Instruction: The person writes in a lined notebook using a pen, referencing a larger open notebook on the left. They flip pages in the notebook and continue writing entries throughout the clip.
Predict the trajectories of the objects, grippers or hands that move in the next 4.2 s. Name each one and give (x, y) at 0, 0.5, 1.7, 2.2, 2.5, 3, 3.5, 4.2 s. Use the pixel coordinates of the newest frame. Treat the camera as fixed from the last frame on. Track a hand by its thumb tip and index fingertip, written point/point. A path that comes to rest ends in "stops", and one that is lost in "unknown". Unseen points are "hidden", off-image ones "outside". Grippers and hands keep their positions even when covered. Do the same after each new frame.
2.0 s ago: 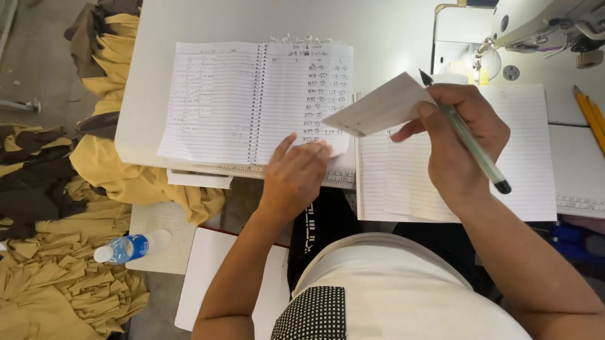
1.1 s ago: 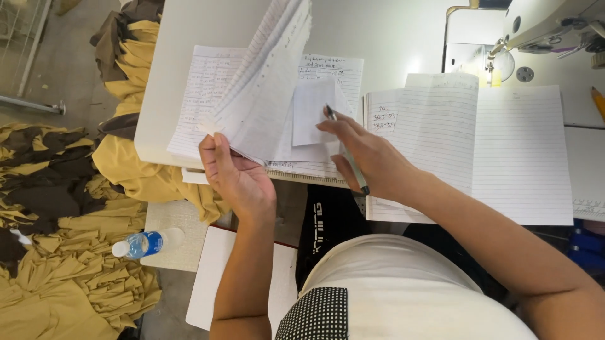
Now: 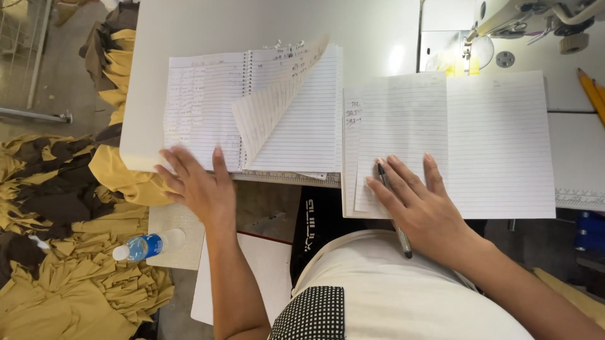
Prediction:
spiral notebook: (248, 110) (247, 102) (258, 106) (258, 104) (254, 105) (229, 103) stops
bound lined notebook: (448, 146) (455, 136) (436, 140) (430, 140) (429, 143) (416, 148) (411, 145) (405, 142)
pale green pen with black ends: (395, 210) (462, 201) (422, 213) (423, 212) (421, 169) (424, 178) (415, 104) (410, 116)
left hand: (215, 149)/(171, 148) (334, 155)/(357, 134) (346, 151)/(337, 110) (349, 146)/(347, 121) (343, 137)/(327, 105) (371, 154)/(371, 132) (365, 152)/(364, 129) (361, 146)/(364, 128)
right hand: (398, 198)/(372, 180) (443, 208)/(452, 160) (406, 208)/(385, 180) (391, 208)/(383, 178) (399, 171)/(395, 137) (400, 178)/(397, 149) (373, 104)/(371, 97) (366, 116)/(366, 116)

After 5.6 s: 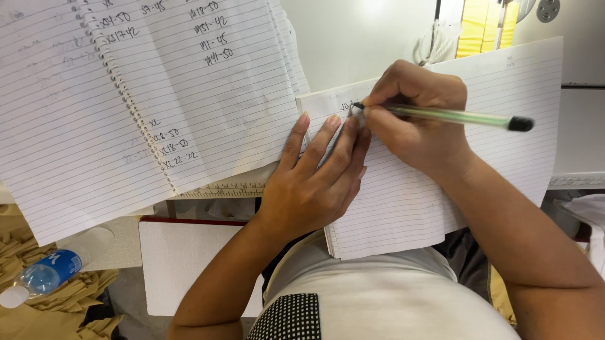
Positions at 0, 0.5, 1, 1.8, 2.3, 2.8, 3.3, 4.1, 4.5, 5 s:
pale green pen with black ends: (442, 115) (437, 125) (446, 117) (454, 115) (466, 111) (502, 96) (490, 115) (477, 114) stops
right hand: (372, 104)/(371, 109) (376, 106)/(378, 113) (378, 101)/(384, 105) (389, 101)/(388, 106) (396, 98)/(396, 103) (414, 87)/(421, 86) (412, 86)/(418, 94) (408, 95)/(410, 103) stops

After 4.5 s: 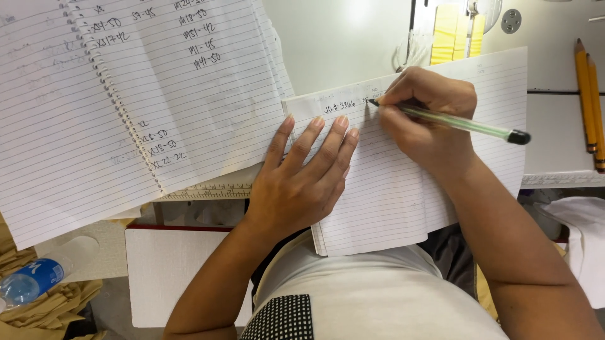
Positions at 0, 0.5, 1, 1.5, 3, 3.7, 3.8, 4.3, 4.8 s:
pale green pen with black ends: (448, 120) (447, 122) (455, 116) (462, 114) (461, 113) (483, 98) (478, 99) (463, 98) (502, 117)
right hand: (385, 103)/(385, 110) (387, 101)/(386, 109) (395, 99)/(396, 107) (404, 100)/(401, 104) (396, 98)/(397, 102) (415, 74)/(427, 74) (412, 70)/(427, 68) (403, 88)/(405, 87) (431, 85)/(449, 84)

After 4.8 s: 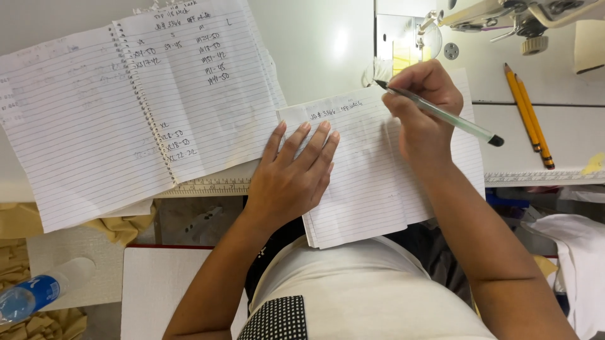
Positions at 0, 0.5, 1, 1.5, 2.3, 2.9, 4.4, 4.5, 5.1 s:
pale green pen with black ends: (439, 111) (424, 105) (429, 109) (419, 110) (439, 143) (452, 125) (377, 122) (378, 120) (382, 120)
right hand: (386, 93)/(397, 90) (369, 88)/(380, 83) (377, 105)/(382, 106) (376, 105)/(378, 109) (402, 123)/(395, 112) (407, 112)/(396, 101) (331, 121)/(332, 120) (329, 119)/(333, 117) (333, 114)/(337, 114)

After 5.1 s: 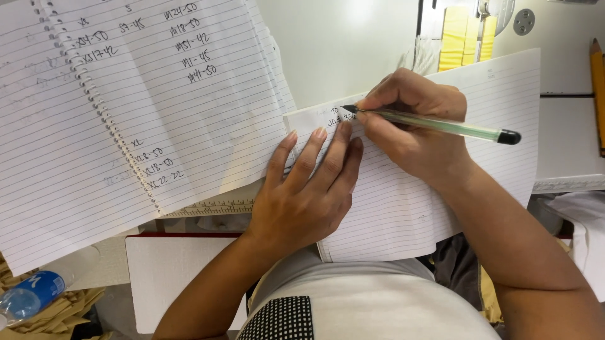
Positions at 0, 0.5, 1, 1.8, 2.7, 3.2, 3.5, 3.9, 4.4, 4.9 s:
pale green pen with black ends: (431, 123) (433, 127) (436, 127) (444, 128) (445, 131) (449, 130) (450, 125) (454, 129) (463, 127) (501, 98)
left hand: (346, 175)/(359, 142) (351, 177)/(363, 142) (350, 176)/(362, 142) (353, 176)/(365, 143) (347, 179)/(360, 148) (353, 177)/(364, 147) (350, 175)/(361, 145) (351, 178)/(362, 145) (348, 178)/(362, 145) (341, 193)/(350, 169)
right hand: (362, 109)/(368, 110) (367, 114)/(369, 116) (372, 111)/(374, 116) (380, 112)/(380, 119) (376, 107)/(381, 113) (385, 113)/(386, 116) (385, 107)/(387, 113) (394, 109)/(392, 118) (396, 107)/(396, 114) (420, 96)/(429, 92)

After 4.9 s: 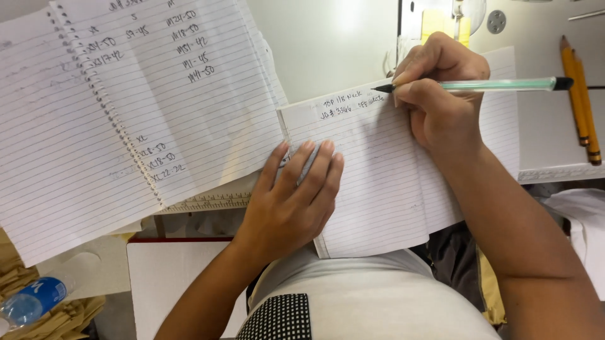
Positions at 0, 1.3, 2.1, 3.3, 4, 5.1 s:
pale green pen with black ends: (473, 86) (401, 132) (397, 143) (469, 113) (451, 126) (501, 98)
left hand: (332, 181)/(340, 158) (323, 180)/(326, 165) (328, 179)/(331, 166) (320, 191)/(335, 159) (326, 190)/(339, 161) (324, 193)/(331, 162)
right hand: (401, 89)/(409, 84) (335, 129)/(345, 127) (339, 135)/(343, 139) (404, 110)/(415, 101) (390, 115)/(395, 122) (444, 102)/(453, 92)

